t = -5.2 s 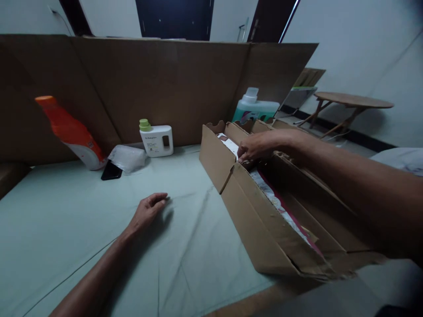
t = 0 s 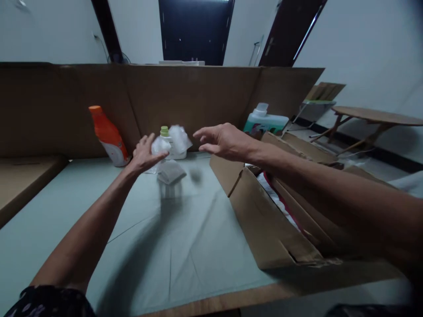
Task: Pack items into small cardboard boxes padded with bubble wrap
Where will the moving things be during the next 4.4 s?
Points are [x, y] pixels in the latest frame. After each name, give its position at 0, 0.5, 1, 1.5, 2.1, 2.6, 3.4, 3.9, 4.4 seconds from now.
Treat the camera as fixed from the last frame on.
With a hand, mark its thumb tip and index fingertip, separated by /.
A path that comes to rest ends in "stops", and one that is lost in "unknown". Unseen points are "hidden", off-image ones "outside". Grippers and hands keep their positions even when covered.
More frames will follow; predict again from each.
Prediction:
long bubble wrap strip: hidden hidden hidden hidden [220, 193] [178, 217] [134, 166] [156, 174] [157, 173]
folded bubble wrap sheet: [159, 147] [157, 162] [157, 162] [157, 162] [157, 162] [157, 162] [160, 156] [152, 157] [152, 157]
small rolled bubble wrap piece: [180, 138] [195, 162] stops
left hand: [166, 152]/[153, 134] [165, 192]/[162, 176] [167, 200]/[166, 192] [179, 205]/[178, 197] [224, 203]/[221, 189] [171, 229]/[172, 213] [136, 176]/[131, 164] [155, 186]/[153, 172] [149, 183]/[150, 175]
right hand: [204, 146]/[196, 137] [384, 187]/[378, 192] [342, 172]/[347, 175] [348, 172]/[354, 174] [308, 138]/[300, 141] unknown

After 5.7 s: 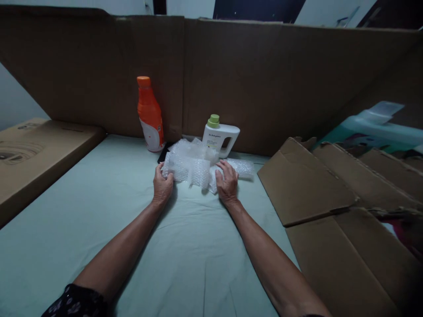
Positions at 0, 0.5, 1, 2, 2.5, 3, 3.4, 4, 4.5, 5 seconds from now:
small open cardboard box with red and white pouch: [350, 264] [350, 264] [350, 264] [350, 264] [350, 264] [350, 264] [350, 264] [299, 285] [220, 254] [147, 235]
long bubble wrap strip: [187, 170] [185, 171] [182, 170] [186, 188] stops
small folded bubble wrap piece: [214, 180] hidden hidden [209, 171] [228, 174] stops
right hand: [216, 172]/[213, 165] [206, 178]/[205, 171] [208, 179]/[206, 172] [208, 178]/[206, 171] [206, 187]/[203, 178] [202, 257]/[197, 242] outside unknown

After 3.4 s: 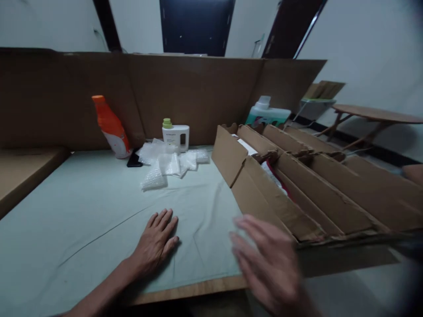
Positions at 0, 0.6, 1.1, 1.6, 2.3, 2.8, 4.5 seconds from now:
small open cardboard box with red and white pouch: [274, 201] [238, 216] [190, 220] [125, 219] [122, 215] [152, 160] [148, 159]
long bubble wrap strip: [154, 180] [154, 180] [154, 180] [154, 180] [206, 187] [203, 184] [156, 215]
left hand: [178, 235]/[179, 218] [158, 244]/[148, 205] [125, 245]/[102, 209] [72, 234]/[43, 213] [105, 236]/[97, 240] [142, 179]/[135, 175] unknown
right hand: [239, 241]/[230, 230] [254, 250]/[231, 248] [231, 204]/[221, 194] [166, 185]/[160, 176] [209, 204]/[200, 193] [180, 171]/[178, 163] [162, 220]/[157, 213]

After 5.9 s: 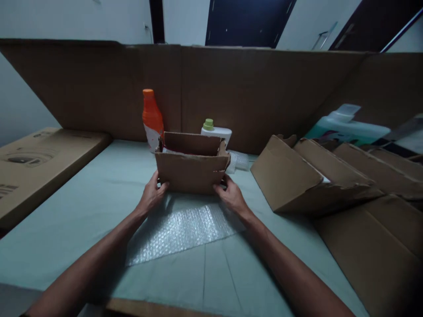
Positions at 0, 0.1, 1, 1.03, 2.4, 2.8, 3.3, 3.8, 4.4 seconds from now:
long bubble wrap strip: [185, 231] [185, 231] [191, 233] [190, 233] [180, 249] [177, 254] [179, 261] [176, 256] [180, 240]
left hand: [168, 184]/[165, 170] [168, 195]/[162, 176] [140, 233]/[135, 233] [139, 230]/[134, 230] [168, 269]/[167, 232] [165, 286]/[172, 260] [164, 293]/[171, 269] [171, 270]/[172, 245] [165, 250]/[163, 230]
right hand: [216, 186]/[215, 175] [220, 192]/[218, 179] [237, 221]/[238, 221] [239, 224]/[239, 223] [199, 313]/[187, 296] [196, 291]/[188, 281] [187, 282]/[180, 282] [187, 274]/[179, 265] [190, 249]/[183, 240]

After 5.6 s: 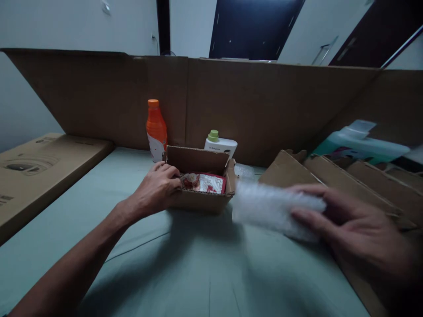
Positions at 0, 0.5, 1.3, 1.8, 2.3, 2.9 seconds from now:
long bubble wrap strip: [274, 210] [185, 172] [197, 167] [197, 167] [176, 160] [203, 174]
left hand: [178, 188]/[180, 188] [175, 189]/[179, 190] [168, 190]/[158, 160] [176, 199]/[169, 184] [175, 206]/[165, 189] [173, 207]/[165, 189]
right hand: [287, 209]/[278, 200] [196, 169]/[190, 167] [245, 171]/[244, 175] [220, 204]/[221, 189] [186, 159]/[199, 173] [221, 152]/[219, 162]

